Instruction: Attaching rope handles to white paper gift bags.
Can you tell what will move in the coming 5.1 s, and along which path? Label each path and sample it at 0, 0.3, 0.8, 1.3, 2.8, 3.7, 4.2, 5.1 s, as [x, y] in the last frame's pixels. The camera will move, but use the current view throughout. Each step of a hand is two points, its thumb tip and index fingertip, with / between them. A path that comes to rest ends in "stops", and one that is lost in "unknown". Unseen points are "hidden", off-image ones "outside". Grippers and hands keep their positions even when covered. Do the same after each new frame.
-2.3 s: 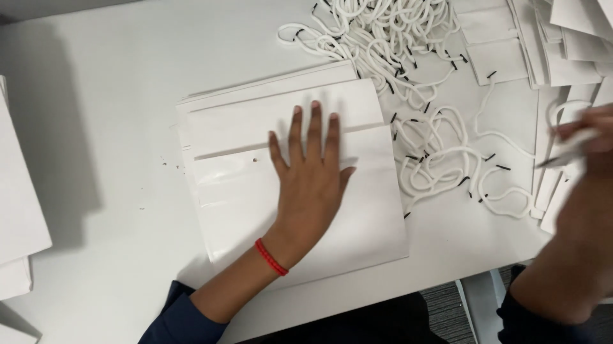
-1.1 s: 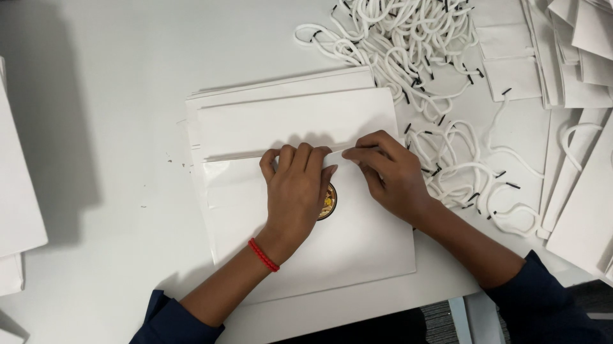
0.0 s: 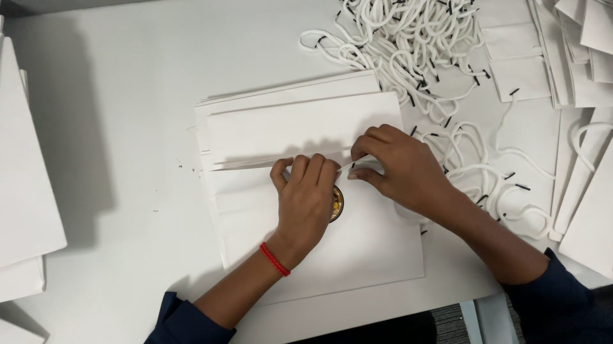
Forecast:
white rope handle with black tips: [402, 207] [401, 211] [396, 211] [389, 205] [384, 195] [356, 188] [346, 166] [332, 216]
left hand: [334, 173]/[335, 171] [332, 175]/[335, 171] [327, 177]/[335, 173] [327, 177]/[334, 174] [330, 220]/[335, 208] [275, 176]/[265, 159] [270, 179]/[267, 174] [272, 183]/[270, 185]
right hand: [353, 172]/[362, 158] [352, 174]/[362, 162] [356, 171]/[353, 161] [363, 168]/[356, 158] [500, 146]/[506, 152] [296, 215]/[298, 207] [290, 185]/[289, 181] [283, 188]/[278, 176]

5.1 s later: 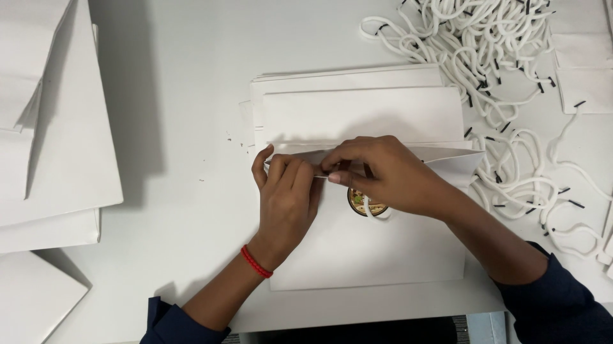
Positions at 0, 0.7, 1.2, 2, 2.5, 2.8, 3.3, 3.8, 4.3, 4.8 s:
white paper gift bag with round logo: [364, 189] [364, 191] [365, 191] [369, 196] [373, 206] [353, 173] [340, 172] [353, 167] [363, 175] [366, 179]
white rope handle with black tips: [378, 216] [379, 222] [378, 220] [352, 244] [363, 269] [405, 229] [354, 164] [337, 144] stops
left hand: [317, 173]/[316, 175] [330, 177]/[322, 170] [323, 175]/[318, 174] [314, 173]/[321, 166] [335, 166]/[343, 162] [414, 191]/[422, 149] [392, 232]/[391, 175] [363, 210]/[396, 172] [356, 217]/[402, 187] [395, 211]/[386, 190]
right hand: [331, 180]/[327, 167] [333, 167]/[326, 164] [341, 161]/[339, 154] [347, 267]/[358, 264] [406, 196]/[403, 145] [423, 176]/[428, 136] [420, 221]/[401, 187] [407, 222]/[396, 203] [432, 195]/[434, 189] [425, 188]/[422, 187]

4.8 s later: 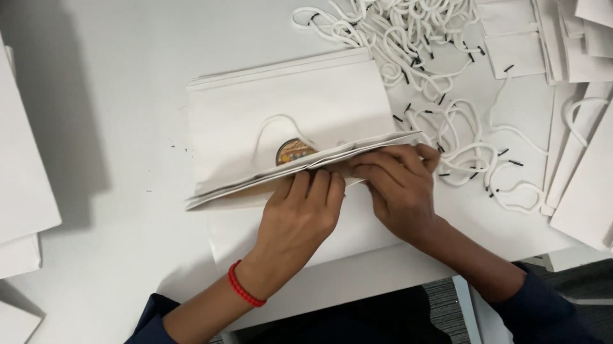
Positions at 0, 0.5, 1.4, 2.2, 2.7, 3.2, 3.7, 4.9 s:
white paper gift bag with round logo: [305, 167] [302, 173] [302, 180] [301, 177] [301, 177] [299, 154] [306, 161] [311, 158]
white rope handle with black tips: hidden [423, 185] [403, 148] [370, 150] [358, 170] [401, 226] [399, 211] [353, 163]
left hand: [337, 195]/[325, 176] [348, 155]/[315, 156] [340, 157]/[327, 150] [344, 165]/[333, 162] [338, 165]/[330, 166] [380, 226]/[400, 195] [318, 248]/[328, 224] [272, 161]/[271, 162]
right hand: [368, 170]/[363, 169] [418, 156]/[422, 148] [355, 153]/[356, 158] [352, 154]/[352, 146] [346, 194]/[353, 191] [400, 238]/[399, 221] [471, 207]/[469, 197] [282, 173]/[298, 185]

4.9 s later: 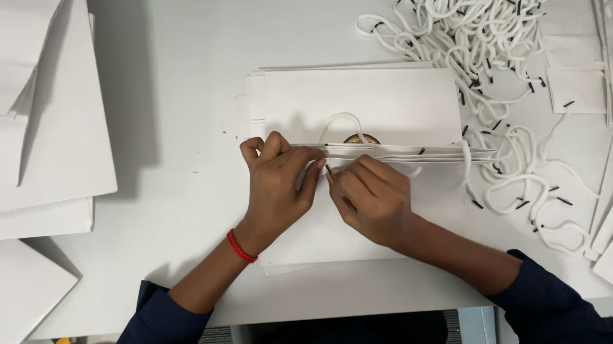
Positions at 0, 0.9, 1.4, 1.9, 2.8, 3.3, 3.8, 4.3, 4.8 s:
white paper gift bag with round logo: [362, 162] [367, 157] [365, 158] [368, 158] [370, 158] [371, 150] [363, 148] [388, 155] outside
white rope handle with black tips: [345, 115] [345, 115] [345, 115] [345, 115] [345, 115] [345, 115] [345, 115] [373, 129] [568, 147]
white rope handle with black tips: [412, 175] [388, 201] [376, 215] [374, 215] [355, 226] [381, 253] [381, 253] [388, 287] outside
white rope handle with black tips: [467, 164] [467, 164] [467, 164] [467, 164] [467, 164] [452, 181] [484, 177] hidden hidden
left hand: [321, 160]/[320, 161] [321, 177]/[328, 176] [316, 176]/[331, 175] [321, 173]/[336, 172] [320, 173]/[333, 171] [360, 202]/[360, 189] [336, 207]/[340, 192] [359, 234]/[336, 200] [438, 291]/[431, 247]
right hand: [330, 173]/[346, 188] [332, 181]/[335, 166] [346, 179]/[343, 169] [354, 176]/[350, 170] [338, 250]/[327, 237] [439, 197]/[459, 190] [485, 180]/[490, 169] [482, 209]/[497, 176] outside

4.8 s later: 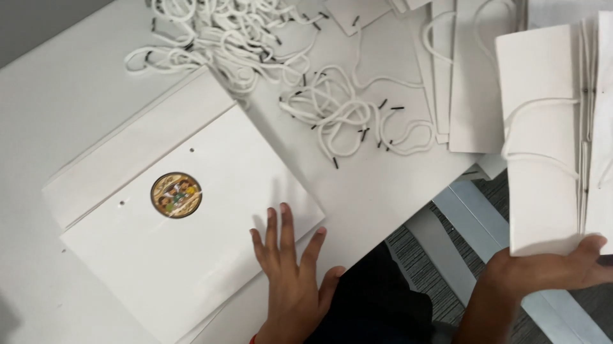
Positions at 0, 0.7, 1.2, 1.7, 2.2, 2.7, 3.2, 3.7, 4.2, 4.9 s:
white paper gift bag with round logo: [570, 139] [562, 73] [562, 73] hidden hidden hidden hidden hidden hidden hidden
white paper gift bag with round logo: [187, 205] [187, 205] [187, 205] [187, 205] [208, 206] [206, 206] stops
white rope handle with black tips: [332, 104] [564, 6] hidden hidden hidden hidden hidden hidden hidden hidden
white rope handle with black tips: [507, 139] [536, 21] hidden hidden hidden hidden hidden hidden hidden hidden
white rope handle with black tips: hidden hidden [342, 121] [311, 138] [249, 155] [253, 165] [247, 164] [254, 163] [256, 163] [266, 183]
left hand: [343, 265]/[321, 229] [300, 247]/[280, 209] [305, 267]/[277, 218] [268, 229]/[237, 187] [228, 173]/[201, 145] [221, 172]/[207, 160] [215, 179]/[220, 169] [215, 177]/[221, 168] [217, 176]/[222, 171] [230, 180]/[224, 154]
right hand: [582, 237]/[611, 239] [446, 162]/[440, 152] [348, 122]/[343, 105] [282, 110]/[257, 102] [244, 147]/[224, 147] [238, 157]/[239, 158] [241, 165]/[229, 162] [243, 156]/[231, 147] [234, 141]/[233, 131] [261, 193]/[257, 181]

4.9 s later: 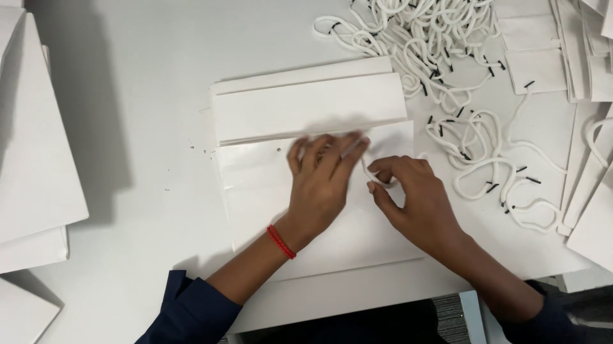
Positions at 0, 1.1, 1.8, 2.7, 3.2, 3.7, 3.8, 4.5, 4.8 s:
white paper gift bag with round logo: [318, 177] [323, 180] [323, 178] [324, 177] [325, 178] [326, 178] [327, 178] stops
white rope handle with black tips: [381, 182] [304, 166] [353, 147] [352, 190] [353, 193] [353, 194] [353, 195] [336, 193] [322, 241]
left hand: [348, 165]/[361, 140] [295, 167]/[269, 133] [295, 167]/[272, 144] [291, 162]/[279, 153] [283, 160]/[281, 160] [280, 162]/[278, 168] [280, 162]/[278, 168] [278, 160]/[279, 160] [277, 159]/[279, 154]
right hand: [371, 189]/[374, 176] [308, 162]/[304, 160] [286, 154]/[298, 165] [289, 160]/[283, 147] [288, 156]/[286, 149] [289, 156]/[290, 155] [288, 153]/[291, 152] [295, 215]/[299, 213] [333, 275]/[317, 247]

